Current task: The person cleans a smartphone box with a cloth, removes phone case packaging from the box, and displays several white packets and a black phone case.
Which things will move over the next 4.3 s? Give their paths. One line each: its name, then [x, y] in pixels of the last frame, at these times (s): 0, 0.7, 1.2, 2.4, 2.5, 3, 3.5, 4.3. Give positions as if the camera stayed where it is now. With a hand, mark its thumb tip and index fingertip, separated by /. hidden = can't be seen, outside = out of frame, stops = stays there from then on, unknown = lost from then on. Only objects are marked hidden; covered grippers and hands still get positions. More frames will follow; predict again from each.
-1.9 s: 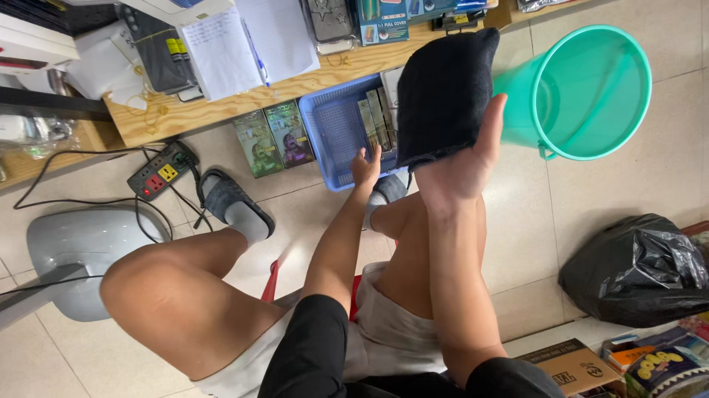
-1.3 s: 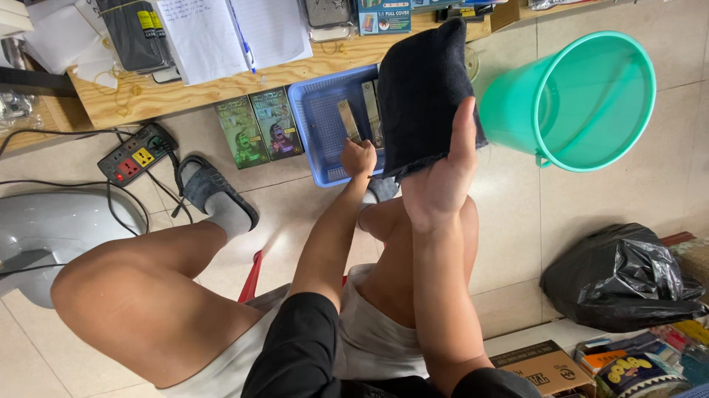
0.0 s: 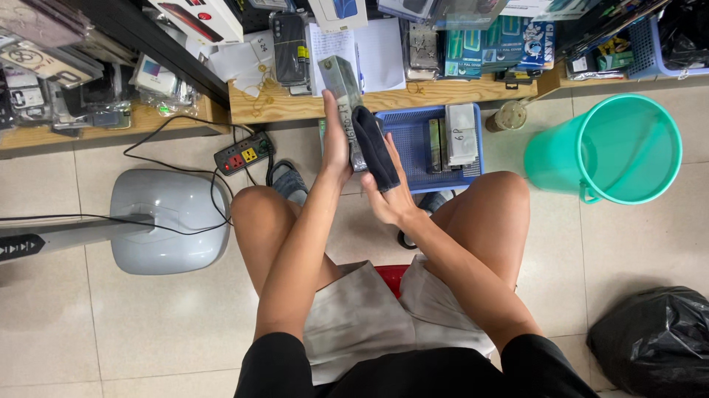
black cleaning cloth: [376, 147] [416, 101] [443, 105] [456, 97] [468, 97] [416, 145] [377, 162] [445, 106]
holographic screen protector box: [343, 105] [392, 158] [373, 136] [409, 169] [414, 178] [361, 106] [352, 113] [397, 161]
left hand: [336, 80]/[345, 87] [385, 129]/[406, 118] [356, 144]/[372, 104] [418, 175]/[399, 110] [423, 189]/[417, 116] [364, 88]/[320, 75] [334, 96]/[357, 94] [384, 133]/[412, 126]
right hand: [363, 173]/[363, 134] [416, 126]/[426, 74] [495, 92]/[450, 79] [492, 98]/[460, 84] [517, 96]/[475, 73] [387, 150]/[405, 109] [368, 186]/[370, 129] [490, 93]/[455, 69]

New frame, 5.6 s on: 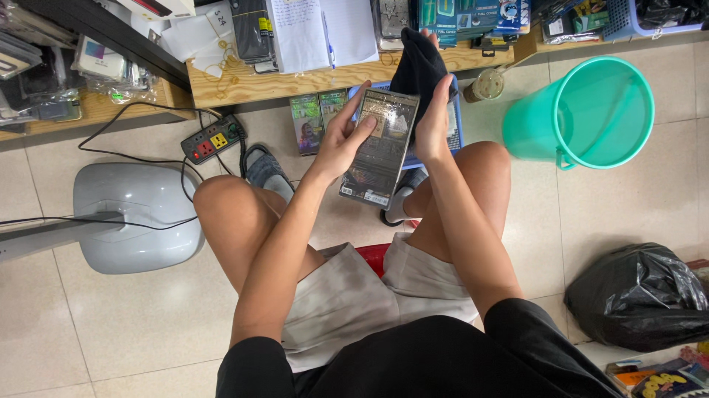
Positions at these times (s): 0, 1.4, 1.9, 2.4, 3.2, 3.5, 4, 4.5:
black cleaning cloth: [419, 72] [337, 164] [423, 105] [380, 106] [486, 85] [640, 52] [707, 94] [509, 151]
holographic screen protector box: [378, 147] [304, 99] [313, 82] [353, 117] [325, 82] [335, 84] [345, 96] [343, 98]
left hand: [373, 120]/[367, 84] [274, 90]/[300, 79] [325, 90]/[309, 81] [368, 115]/[365, 96] [331, 86]/[318, 77] [339, 85]/[325, 75] [350, 95]/[339, 86] [350, 98]/[337, 91]
right hand: [450, 48]/[431, 33] [334, 189]/[314, 178] [462, 93]/[456, 84] [366, 145]/[359, 95] [506, 67]/[503, 71] [590, 88]/[600, 67] [696, 80]/[695, 100] [596, 120]/[596, 121]

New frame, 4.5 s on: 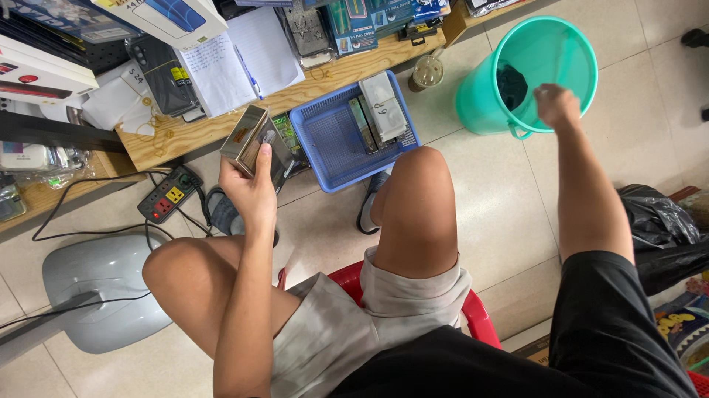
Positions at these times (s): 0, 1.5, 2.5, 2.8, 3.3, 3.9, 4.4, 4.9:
holographic screen protector box: [257, 146] [279, 158] [250, 153] [250, 149] [252, 149] [274, 154] [244, 157] [259, 165]
left hand: [263, 146]/[249, 140] [291, 172]/[268, 139] [284, 161]/[239, 132] [288, 156]/[256, 130] [281, 153]/[254, 122] [282, 161]/[270, 145] [286, 159]/[215, 125] [304, 189]/[238, 131]
right hand: [536, 87]/[538, 87] [284, 173]/[263, 134] [267, 169]/[266, 153] [274, 162]/[285, 146] [265, 180]/[280, 169] [280, 166]/[282, 130] [281, 182]/[277, 179] [279, 192]/[273, 163]

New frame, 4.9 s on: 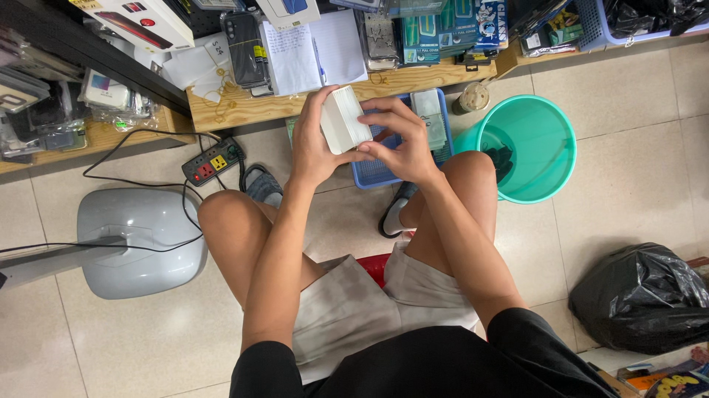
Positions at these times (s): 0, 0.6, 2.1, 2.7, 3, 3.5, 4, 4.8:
holographic screen protector box: [345, 119] [348, 128] [333, 81] [202, 73] [222, 99] [348, 120] [369, 143] [360, 170]
stack of white packets: hidden hidden [378, 128] [343, 112] [379, 81] [425, 61] [430, 59] [407, 58]
left hand: [374, 152]/[336, 85] [362, 159]/[339, 92] [350, 116]/[322, 94] [214, 101]/[196, 89] [201, 94]/[230, 70] [344, 121]/[336, 118] [360, 154]/[348, 154] [346, 97]/[347, 99]
right hand: [357, 145]/[358, 119] [346, 167]/[345, 99] [406, 83]/[367, 90] [370, 104]/[373, 102] [410, 86]/[401, 82] [457, 74]/[444, 64] [464, 61]/[453, 57] [442, 61]/[434, 57]

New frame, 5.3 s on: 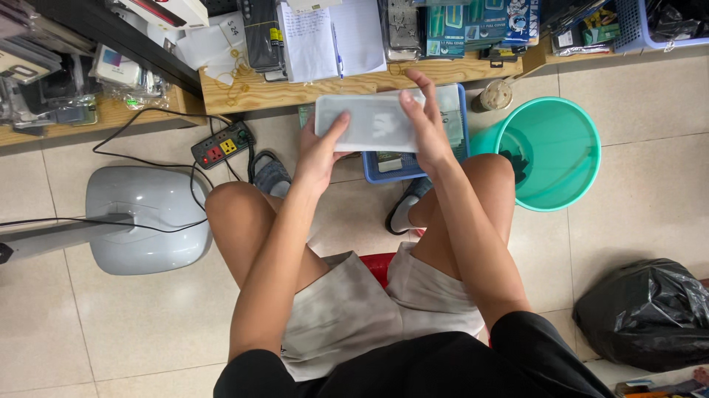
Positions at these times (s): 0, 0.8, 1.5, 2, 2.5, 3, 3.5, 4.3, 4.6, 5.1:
stack of white packets: [368, 123] [383, 125] [344, 87] [368, 80] [341, 100] [351, 87] [352, 83] [358, 68] [357, 65] [356, 62]
left hand: [347, 115]/[338, 107] [366, 115]/[385, 119] [315, 100]/[316, 102] [319, 96]/[331, 90] [354, 105]/[345, 96] [327, 93]/[325, 80] [332, 90]/[326, 75] [322, 84]/[321, 66] [309, 81]/[315, 61] [313, 82]/[318, 61]
right hand: [405, 95]/[406, 74] [355, 170]/[411, 71] [343, 136]/[350, 127] [371, 118]/[366, 103] [345, 143]/[351, 139] [358, 132]/[357, 136] [366, 121]/[361, 126] [377, 114]/[373, 117] [374, 105]/[368, 103] [379, 106]/[373, 107]

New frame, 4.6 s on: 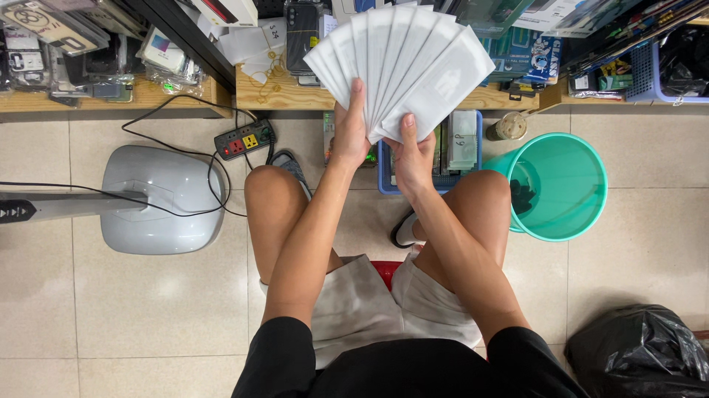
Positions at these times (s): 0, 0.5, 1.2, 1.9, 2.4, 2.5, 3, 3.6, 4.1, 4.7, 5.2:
stack of white packets: [399, 70] [398, 67] [412, 61] [363, 99] [385, 114] [378, 108] [355, 101] [351, 131] [355, 129] hidden hidden
single white packet: hidden hidden hidden hidden hidden hidden hidden hidden hidden [361, 123] [370, 101]
left hand: [354, 79]/[359, 63] [356, 80]/[362, 63] [318, 81]/[349, 47] [385, 94]/[356, 80] [424, 148]/[381, 71] [413, 130]/[377, 74] [371, 83]/[315, 83] [352, 73]/[322, 64] [356, 80]/[322, 71] [354, 80]/[337, 71] [371, 73]/[371, 90]
right hand: [411, 108]/[403, 106] [414, 110]/[406, 111] [422, 110]/[416, 98] [373, 143]/[388, 109] [399, 116]/[380, 100] [407, 117]/[380, 101] [372, 140]/[381, 142] [356, 158]/[356, 163] [357, 157]/[360, 157] [375, 129]/[376, 134] [376, 157]/[374, 169]

